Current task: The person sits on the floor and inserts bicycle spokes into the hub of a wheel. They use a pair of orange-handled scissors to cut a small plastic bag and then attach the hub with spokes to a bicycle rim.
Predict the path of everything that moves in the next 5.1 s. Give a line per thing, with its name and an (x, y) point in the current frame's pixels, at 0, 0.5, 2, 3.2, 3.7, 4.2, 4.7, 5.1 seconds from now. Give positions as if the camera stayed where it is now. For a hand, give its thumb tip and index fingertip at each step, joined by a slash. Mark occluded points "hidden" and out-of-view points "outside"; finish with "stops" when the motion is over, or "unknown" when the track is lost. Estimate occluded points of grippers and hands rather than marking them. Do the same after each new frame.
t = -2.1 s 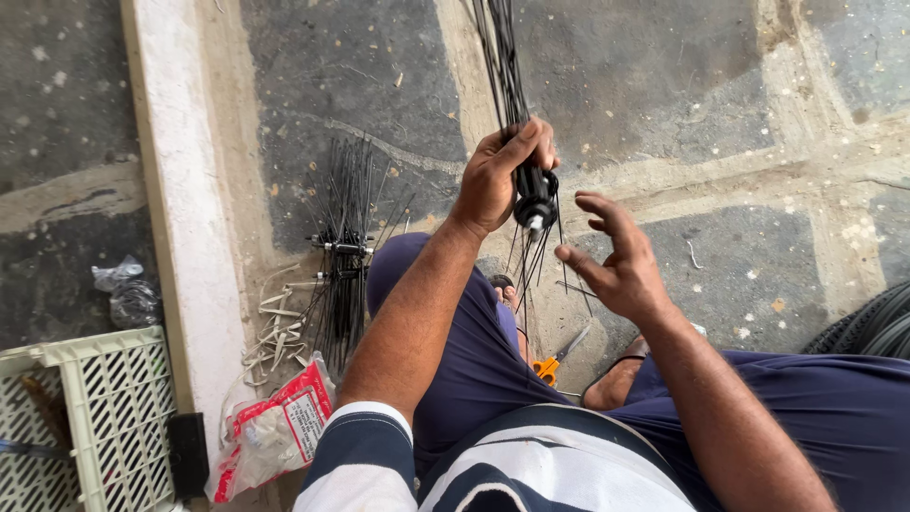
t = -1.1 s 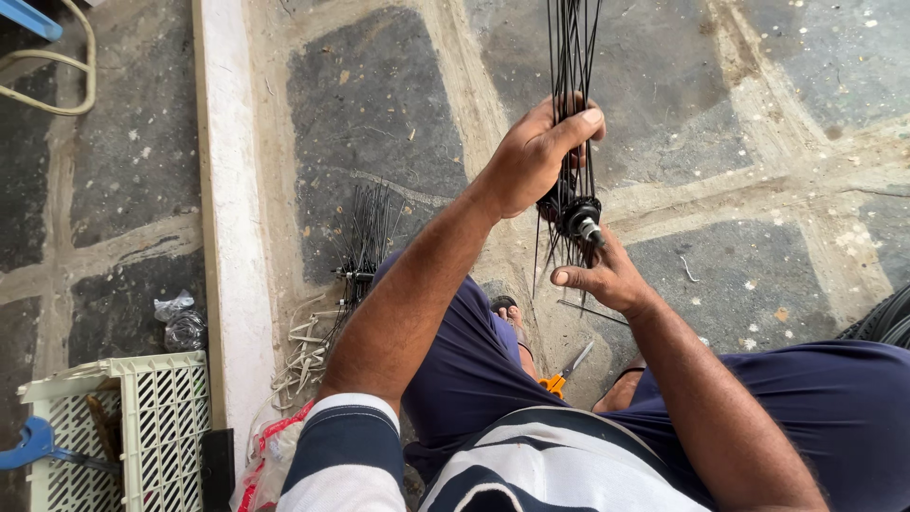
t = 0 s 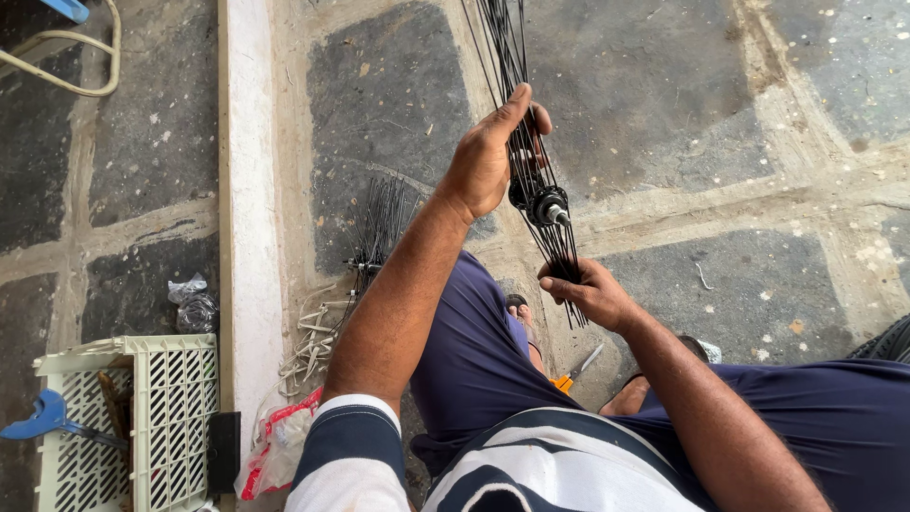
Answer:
black wheel hub with spokes: (540, 202) (508, 201) (382, 274) (376, 280) stops
small clear plastic bag of spoke nipples: (710, 351) (710, 351) (710, 351) (710, 351) (684, 304) (653, 246) (613, 171) (609, 181)
single black spoke: (595, 305) (595, 305) (595, 305) (561, 250) hidden hidden hidden hidden
left hand: (514, 93)/(544, 129) (447, 101)/(480, 123) (392, 244)/(372, 239) (506, 265)/(503, 251) (455, 282)/(458, 291) (423, 305)/(423, 307) (616, 193)/(616, 144) (597, 162)/(614, 153)
right hand: (541, 282)/(539, 280) (538, 286)/(537, 284) (354, 373)/(364, 351) (573, 274)/(568, 254) (693, 326)/(720, 334) (698, 292)/(705, 289) (633, 164)/(636, 161) (640, 160)/(635, 162)

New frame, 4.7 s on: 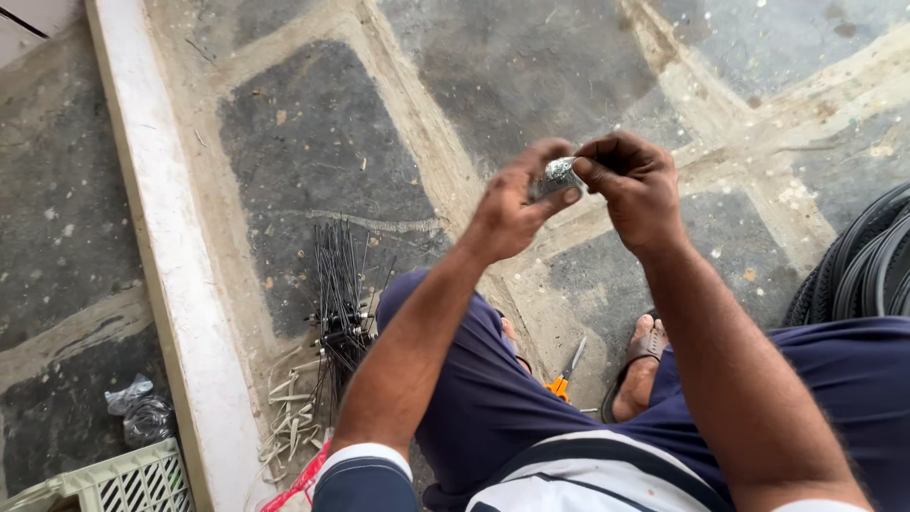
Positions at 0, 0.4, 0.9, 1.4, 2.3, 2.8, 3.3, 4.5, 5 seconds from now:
small clear plastic bag of spoke nipples: (560, 172) (558, 181) (541, 191) (545, 197) (526, 196) (558, 216) (573, 218) (566, 212) (565, 231)
orange-handled scissors: (563, 380) (563, 380) (563, 380) (580, 251) (554, 214) (569, 245) (626, 193) (610, 252) (607, 251)
left hand: (575, 195)/(561, 147) (547, 167)/(561, 155) (529, 151)/(540, 151) (538, 159)/(548, 163) (519, 166)/(530, 172) (560, 185)/(564, 189) (580, 193)/(590, 194) (573, 214)/(565, 187) (584, 236)/(567, 200)
right hand: (582, 162)/(584, 159) (585, 157)/(581, 159) (551, 360)/(550, 356) (572, 258)/(574, 251) (588, 246)/(588, 229) (571, 264)/(574, 239) (597, 205)/(612, 187) (600, 298)/(623, 244) (607, 292)/(622, 256)

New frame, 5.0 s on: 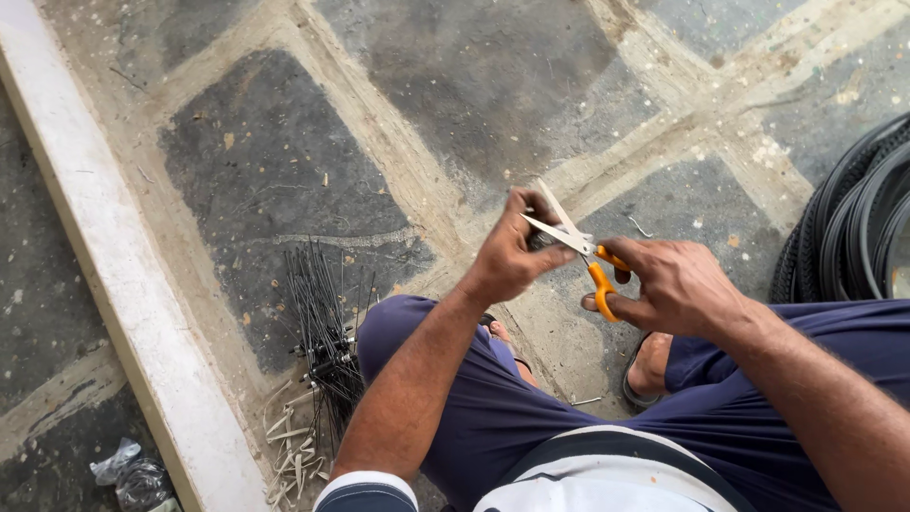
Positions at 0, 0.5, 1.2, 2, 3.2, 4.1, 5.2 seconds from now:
small clear plastic bag of spoke nipples: (545, 236) (551, 221) (543, 215) (712, 260) (742, 356) (754, 352) (823, 223)
orange-handled scissors: (591, 259) (596, 263) (572, 356) stops
left hand: (565, 246)/(543, 209) (568, 225)/(555, 196) (540, 190)/(544, 196) (561, 267)/(544, 211) (548, 235)/(543, 226) (548, 247)/(542, 238) (596, 258)/(591, 232)
right hand: (597, 299)/(607, 257) (576, 278)/(600, 261) (573, 348)/(575, 351) (725, 261)/(702, 244) (724, 362)/(754, 341) (765, 347)/(773, 347) (861, 230)/(861, 212)

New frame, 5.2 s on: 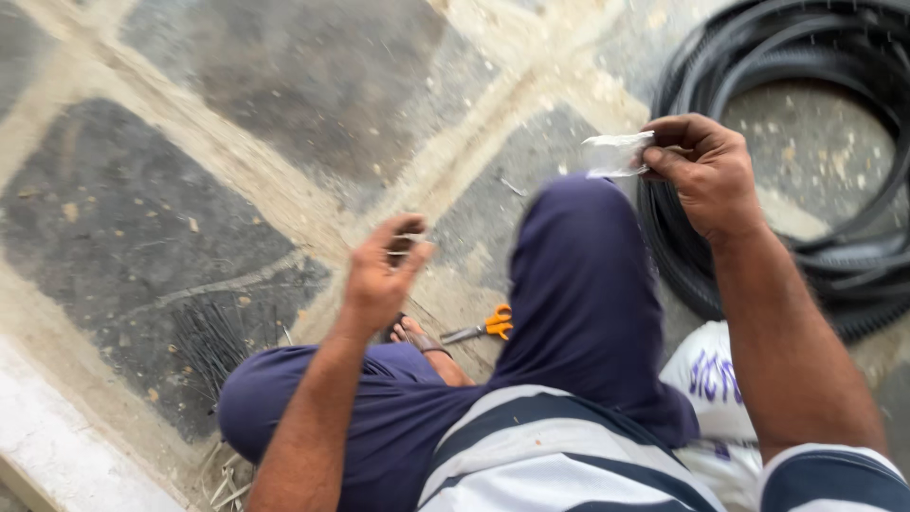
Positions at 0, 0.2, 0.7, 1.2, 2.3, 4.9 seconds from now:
small clear plastic bag of spoke nipples: (617, 154) (491, 179) (212, 406) hidden (317, 346) hidden
left hand: (428, 244)/(421, 218) (463, 216)/(441, 171) (197, 412)/(208, 410) (371, 465)/(370, 466) (325, 345)/(320, 334) unknown
right hand: (645, 152)/(641, 136) (534, 156)/(528, 135) (457, 206)/(463, 192) (398, 276)/(374, 271) (384, 223)/(385, 219) (694, 180)/(713, 171)

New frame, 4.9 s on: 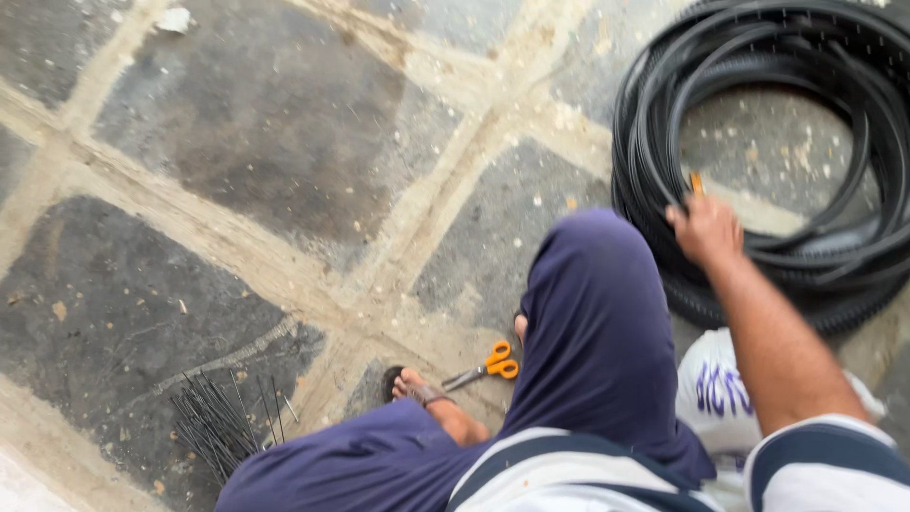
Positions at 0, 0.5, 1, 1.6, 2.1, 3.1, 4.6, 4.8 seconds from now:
black wheel hub with spokes: (266, 491) (266, 491) (266, 491) (266, 491) (267, 480) outside (384, 260) (393, 250)
black bicycle rim: (775, 135) (734, 69) outside (397, 196) (409, 224) (402, 238) stops
right hand: (663, 202)/(681, 189) (730, 155)/(741, 165) outside (448, 219)/(457, 210) (474, 290)/(476, 290) (392, 279)/(397, 250) (425, 293)/(438, 290) (429, 285)/(442, 283)

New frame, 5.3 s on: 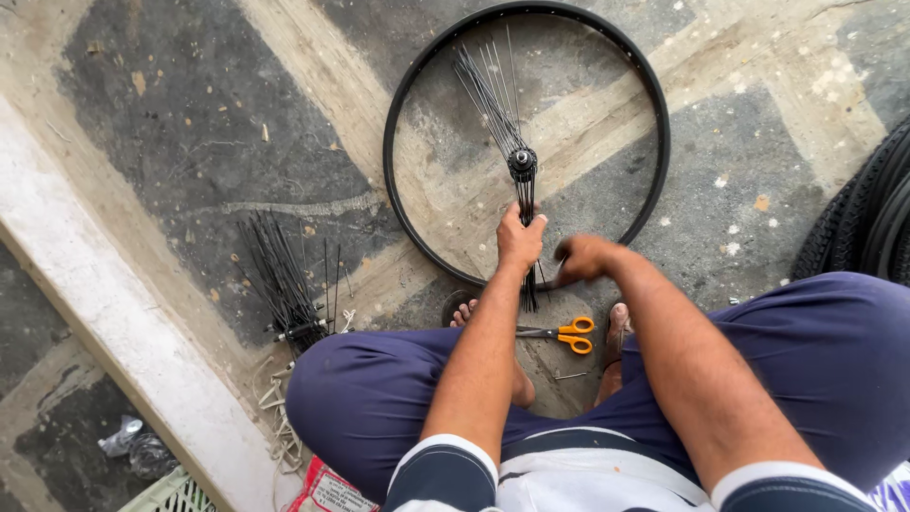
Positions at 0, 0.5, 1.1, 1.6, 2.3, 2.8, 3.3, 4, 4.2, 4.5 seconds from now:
left hand: (546, 211)/(532, 199) (527, 226)/(524, 219) (532, 227)/(525, 220) (525, 221)/(518, 210) (532, 230)/(518, 220) (556, 219)/(549, 213) (540, 205)/(542, 212) (537, 207)/(537, 204) (539, 207)/(538, 203) (540, 215)/(533, 198)
right hand: (547, 274)/(550, 256) (516, 189)/(515, 181) (519, 198)/(519, 192) (537, 180)/(547, 171) (521, 169)/(518, 134) (511, 163)/(516, 141) (524, 174)/(528, 165) (524, 187)/(529, 167) (532, 176)/(537, 152) (535, 189)/(549, 168)

